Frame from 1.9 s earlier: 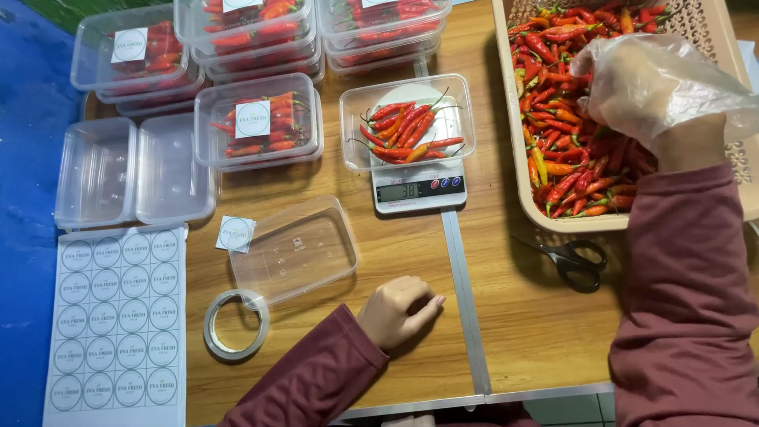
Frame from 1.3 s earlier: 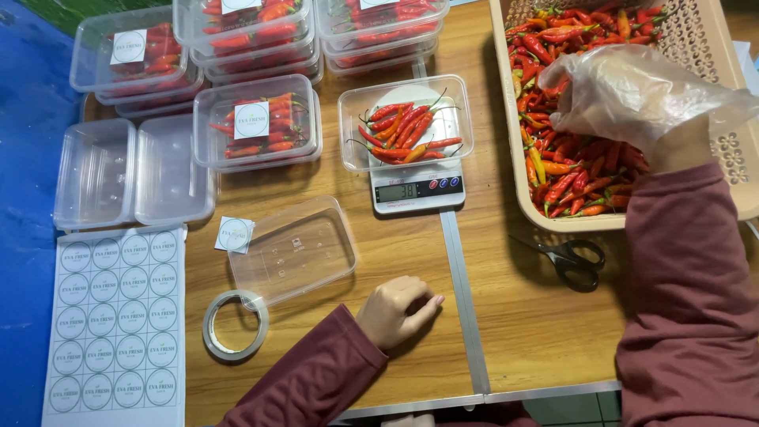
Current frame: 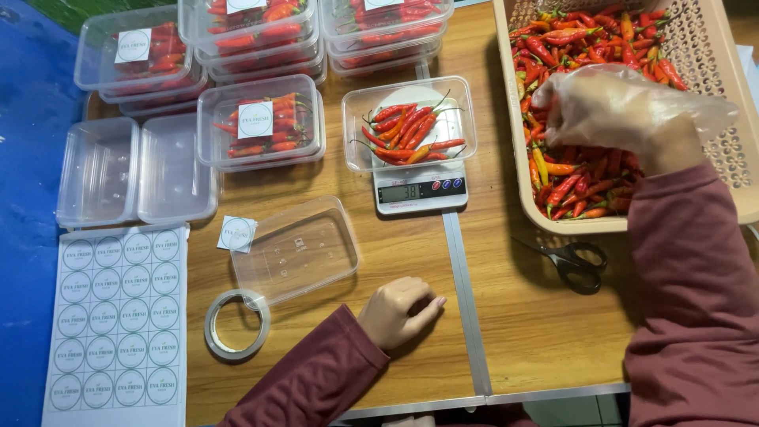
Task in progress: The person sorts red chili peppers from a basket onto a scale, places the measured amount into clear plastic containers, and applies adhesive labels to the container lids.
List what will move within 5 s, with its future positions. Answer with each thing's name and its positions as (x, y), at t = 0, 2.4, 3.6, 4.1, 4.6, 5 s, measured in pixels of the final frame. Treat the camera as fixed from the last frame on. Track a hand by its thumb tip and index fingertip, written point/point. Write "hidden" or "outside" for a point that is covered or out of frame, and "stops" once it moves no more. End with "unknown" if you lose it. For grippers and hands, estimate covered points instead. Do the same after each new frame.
plump red chili with curved stem: hidden hidden hidden hidden (554, 87) (592, 45)
left hand: (443, 300)/(429, 306) (440, 301)/(428, 306) (469, 244)/(476, 234) (388, 61)/(383, 49) (254, 77)/(246, 72) (255, 74)/(242, 59)

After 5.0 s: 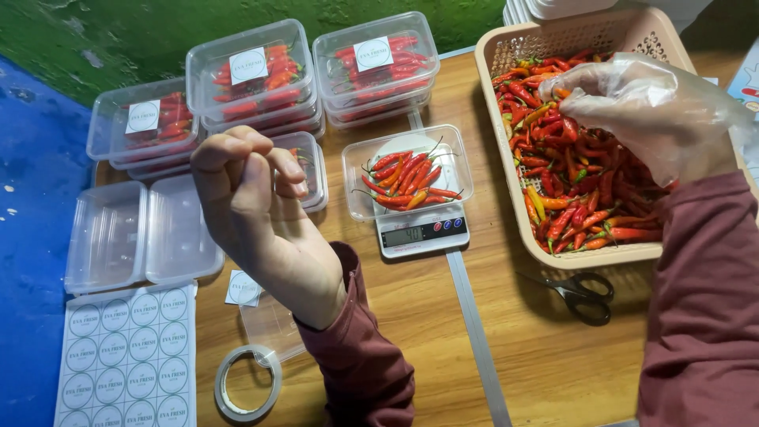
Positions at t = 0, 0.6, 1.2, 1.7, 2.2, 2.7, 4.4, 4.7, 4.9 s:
plump red chili with curved stem: (562, 94) (482, 82) (415, 128) (370, 92) (375, 93) (384, 89) (426, 168) stops
left hand: (260, 165)/(249, 154) (328, 136)/(327, 124) (431, 133)/(417, 106) (353, 101)/(364, 72) (365, 110)/(359, 67) (393, 115)/(380, 90) (194, 161)/(159, 135) (230, 151)/(175, 143) (266, 148)/(194, 146)
right hand: (561, 107)/(544, 102) (483, 82)/(481, 75) (432, 112)/(423, 118) (518, 78)/(510, 73) (556, 97)/(552, 97) (571, 85)/(553, 93) (588, 127)/(600, 131) (585, 114)/(583, 120) (589, 98)/(593, 105)

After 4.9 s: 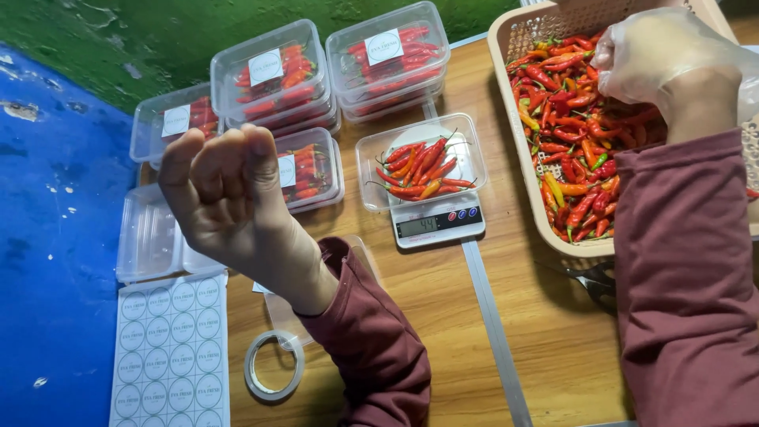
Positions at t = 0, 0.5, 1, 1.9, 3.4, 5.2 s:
long red chili: hidden hidden hidden hidden (413, 65) (556, 146)
orange-red chili: hidden hidden hidden (617, 140) (618, 81) hidden
left hand: (265, 139)/(199, 138) (318, 121)/(283, 102) (367, 116)/(340, 96) (361, 124)/(339, 104) (393, 98)/(387, 65) (556, 164)/(516, 129)
right hand: (610, 74)/(616, 81) (581, 95)/(588, 100) (656, 123)/(675, 100) (603, 147)/(612, 134) (593, 112)/(621, 58) unknown

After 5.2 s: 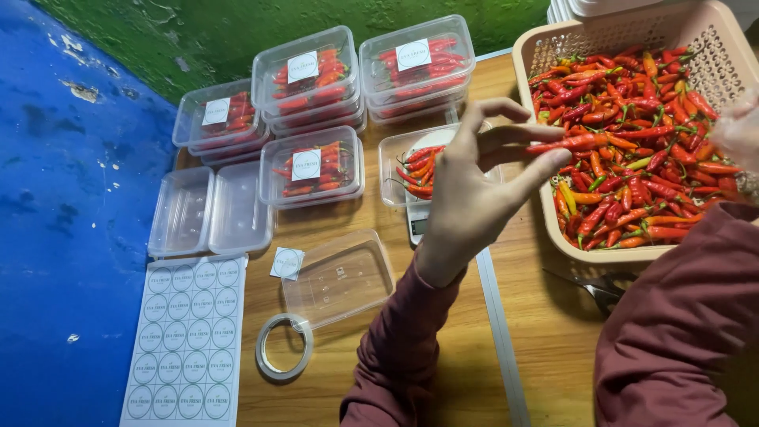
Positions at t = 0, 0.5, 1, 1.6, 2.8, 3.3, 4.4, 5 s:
small orange chili: hidden hidden hidden hidden (633, 146) (580, 147) hidden hidden
slender red chili: hidden hidden hidden hidden hidden hidden (608, 118) (537, 98)
left hand: (568, 161)/(533, 127) (604, 202)/(609, 173) (579, 156)/(562, 134) (393, 121)/(385, 120) (418, 125)/(410, 122) (575, 161)/(556, 143) (603, 144)/(566, 98) (538, 111)/(501, 67)

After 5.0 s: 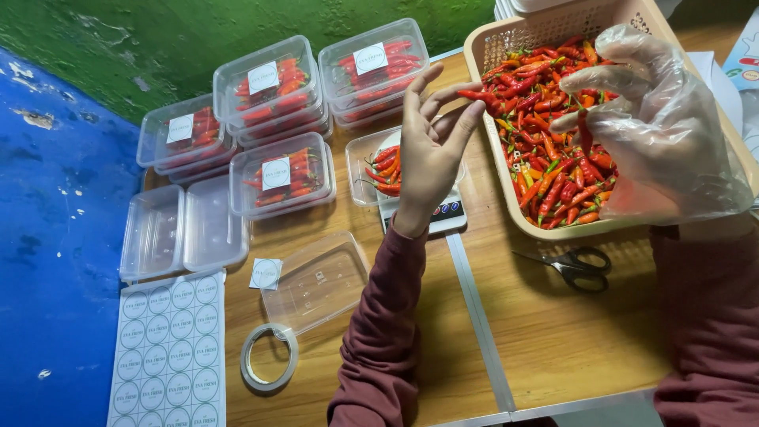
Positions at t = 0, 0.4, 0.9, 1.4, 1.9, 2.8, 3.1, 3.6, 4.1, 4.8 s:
clear plastic container: (315, 282) (315, 282) (315, 282) (315, 282) (315, 282) (345, 292) (350, 296) (354, 304) (357, 305) (361, 305)
slender red chili: (477, 95) (408, 128) hidden hidden hidden hidden hidden hidden hidden hidden
dark red chili with green stem: (585, 132) (567, 141) (475, 181) (398, 171) (396, 170) hidden hidden hidden hidden hidden
small red chili: hidden hidden hidden hidden hidden (415, 150) (406, 142) (360, 278) (359, 267) (369, 263)
left hand: (478, 107)/(441, 68) (407, 127)/(377, 100) (317, 139)/(282, 121) (216, 249)/(199, 236) (249, 281)/(240, 267) (309, 279)/(318, 263) (317, 281)/(323, 266) (325, 281)/(333, 269) stops
right hand: (588, 120)/(609, 57) (571, 127)/(594, 58) (466, 169)/(472, 125) (405, 147)/(395, 109) (504, 220)/(496, 217) (425, 145)/(400, 120) (410, 156)/(391, 136) (350, 272)/(347, 286) (359, 277)/(357, 279) (392, 185)/(383, 182)

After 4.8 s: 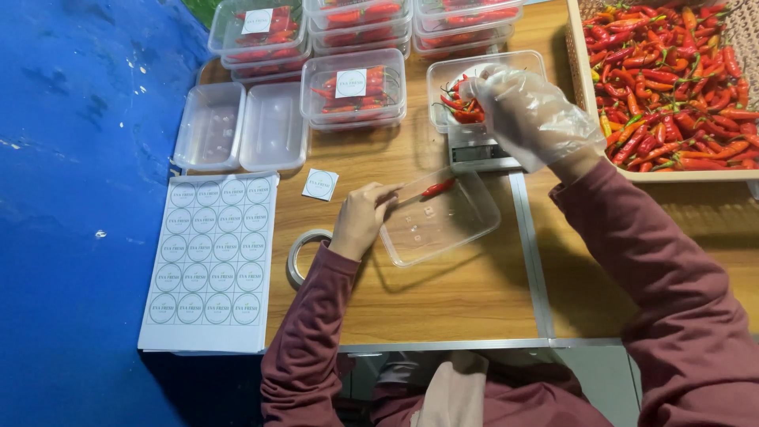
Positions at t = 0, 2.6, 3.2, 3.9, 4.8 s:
slim orange-red chili: hidden (474, 95) hidden hidden (411, 204)
right hand: (488, 107)/(477, 103) (497, 90)/(495, 111) (433, 176)/(412, 149) (400, 187)/(390, 161) (464, 78)/(453, 77)

